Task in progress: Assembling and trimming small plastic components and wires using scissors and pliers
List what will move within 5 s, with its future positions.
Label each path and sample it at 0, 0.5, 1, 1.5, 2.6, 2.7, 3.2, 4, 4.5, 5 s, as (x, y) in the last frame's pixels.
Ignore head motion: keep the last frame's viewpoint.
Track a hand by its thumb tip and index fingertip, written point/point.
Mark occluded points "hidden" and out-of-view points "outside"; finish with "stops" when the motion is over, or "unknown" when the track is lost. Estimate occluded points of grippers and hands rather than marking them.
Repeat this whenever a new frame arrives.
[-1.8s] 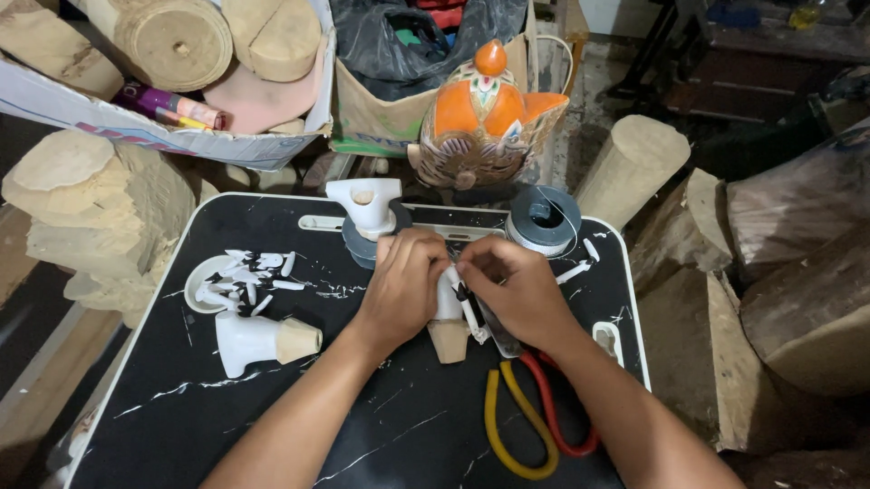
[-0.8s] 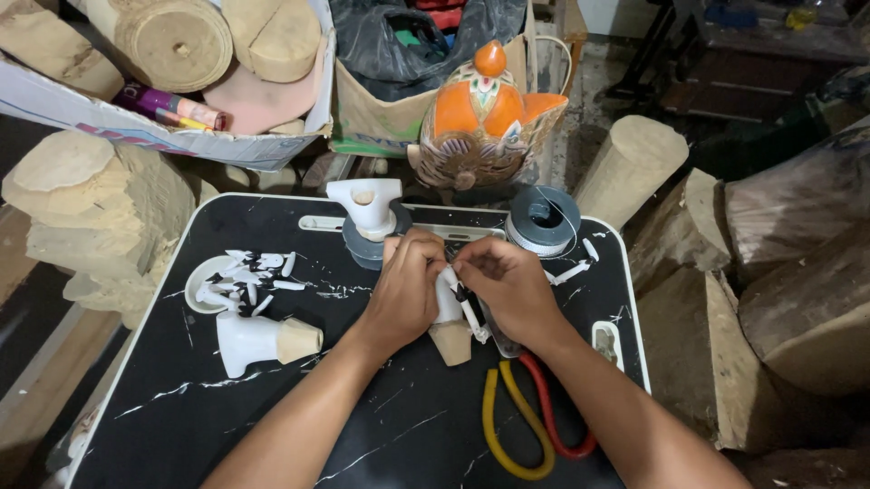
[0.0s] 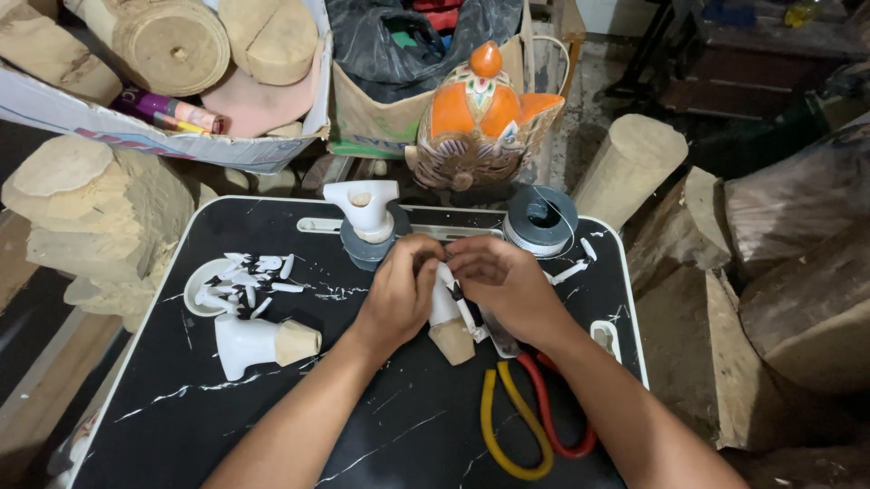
white wooden puppet torso with a dangling jointed arm: (446, 310) (444, 317) (439, 305) (454, 252) (459, 260) (463, 258) (477, 252) (482, 252) (500, 221) (503, 222)
left hand: (430, 260)/(436, 252) (429, 278)/(435, 264) (410, 278)/(416, 255) (439, 301)/(420, 252) (448, 307)/(424, 252) (452, 309)/(429, 251) (471, 317)/(442, 302) (472, 312)/(457, 311) (439, 269)/(439, 251) (439, 263)/(427, 253)
right hand: (461, 287)/(449, 246) (450, 297)/(434, 260) (448, 296)/(439, 254) (445, 274)/(489, 208) (456, 288)/(476, 208) (459, 283)/(481, 209) (464, 274)/(506, 209) (470, 275)/(518, 212) (484, 241)/(544, 196) (486, 239)/(544, 201)

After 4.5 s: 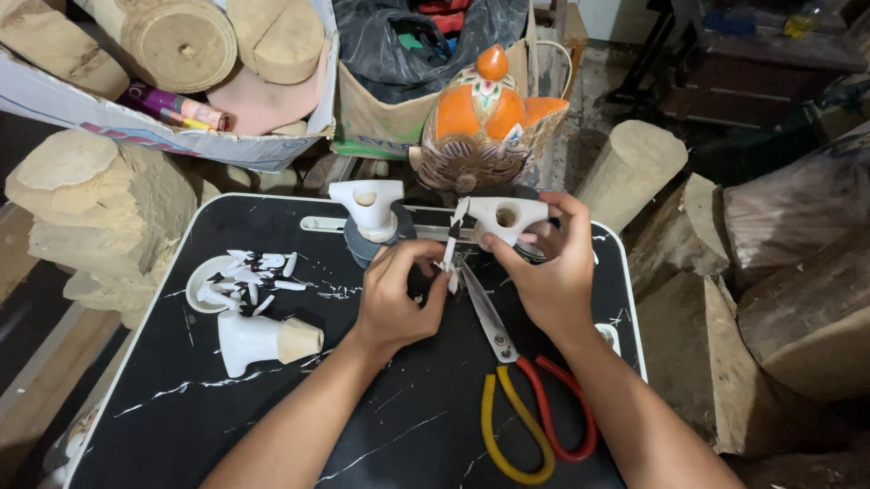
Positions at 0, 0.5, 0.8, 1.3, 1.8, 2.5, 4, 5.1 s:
left hand: (443, 269)/(443, 251) (443, 263)/(431, 253) (441, 269)/(431, 252) (440, 270)/(435, 258) (434, 269)/(437, 264) (426, 262)/(437, 263) (422, 327)/(427, 320) (387, 307)/(379, 312)
right hand: (488, 242)/(548, 199) (490, 241)/(548, 204) (483, 244)/(541, 204) (480, 243)/(533, 202) (476, 247)/(527, 202) (478, 248)/(526, 196) (474, 291)/(468, 283) (471, 304)/(461, 301)

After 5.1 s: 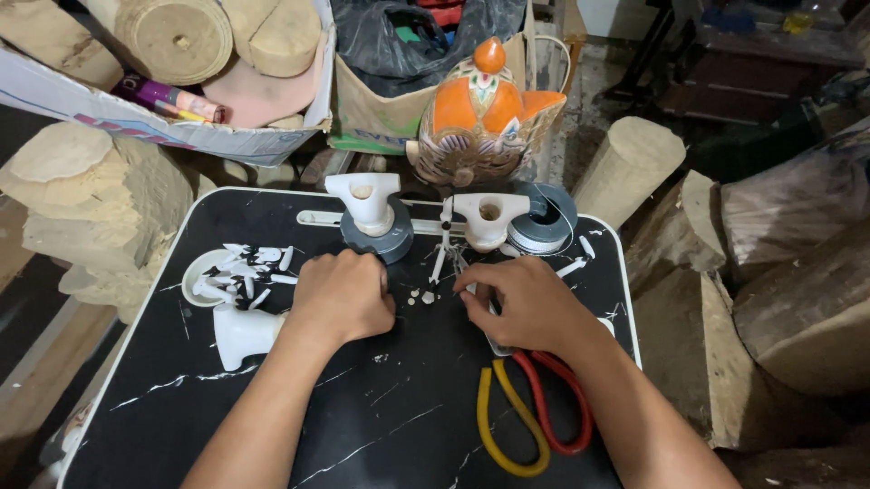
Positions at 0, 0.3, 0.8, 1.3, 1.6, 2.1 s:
left hand: (383, 301)/(375, 305) (377, 294)/(366, 298) (383, 306)/(376, 314) (411, 299)/(401, 297) (419, 295)/(414, 296) (430, 267)/(424, 270)
right hand: (467, 297)/(457, 294) (467, 293)/(459, 293) (466, 294)/(458, 292) (449, 292)/(435, 260) (452, 281)/(442, 276) (481, 249)/(484, 262)

